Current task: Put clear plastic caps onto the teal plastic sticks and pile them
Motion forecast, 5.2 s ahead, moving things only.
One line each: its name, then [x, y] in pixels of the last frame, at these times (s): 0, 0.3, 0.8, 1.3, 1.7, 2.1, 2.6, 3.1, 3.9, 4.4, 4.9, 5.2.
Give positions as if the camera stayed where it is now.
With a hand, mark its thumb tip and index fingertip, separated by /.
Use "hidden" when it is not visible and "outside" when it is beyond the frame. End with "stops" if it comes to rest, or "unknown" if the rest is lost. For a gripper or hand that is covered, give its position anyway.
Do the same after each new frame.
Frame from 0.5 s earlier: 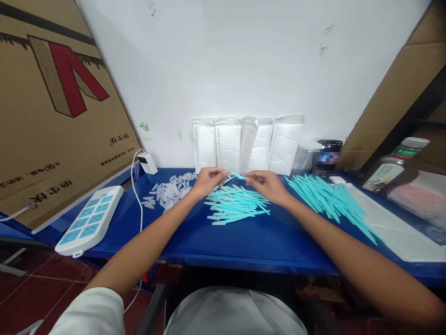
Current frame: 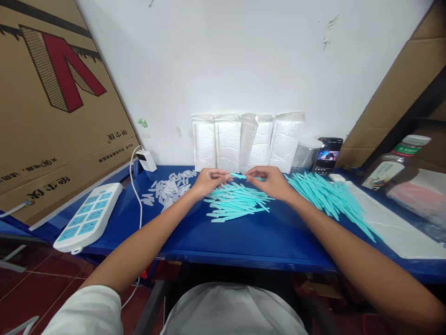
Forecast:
teal plastic stick: hidden hidden hidden hidden hidden hidden hidden [296, 176] [248, 174] [244, 178] stops
clear plastic cap: hidden hidden hidden hidden hidden hidden hidden [206, 172] [223, 173] [226, 176] [229, 176] [230, 181]
left hand: [230, 177]/[231, 175] [229, 176]/[228, 174] [234, 182]/[233, 180] [235, 183]/[234, 183] [207, 171]/[206, 168] [192, 190]/[186, 187] [196, 184]/[195, 184] [211, 174]/[210, 174] [223, 176]/[222, 172] [225, 179]/[224, 174] [226, 179]/[225, 175] [231, 183]/[229, 179]
right hand: [247, 176]/[245, 177] [251, 176]/[249, 177] [244, 181]/[241, 182] [242, 183]/[240, 183] [240, 186]/[237, 187] [275, 163]/[273, 165] [298, 188]/[307, 184] [295, 179]/[300, 180] [253, 174]/[251, 178] [250, 177]/[251, 182] [250, 177]/[250, 182] [247, 179]/[244, 184]

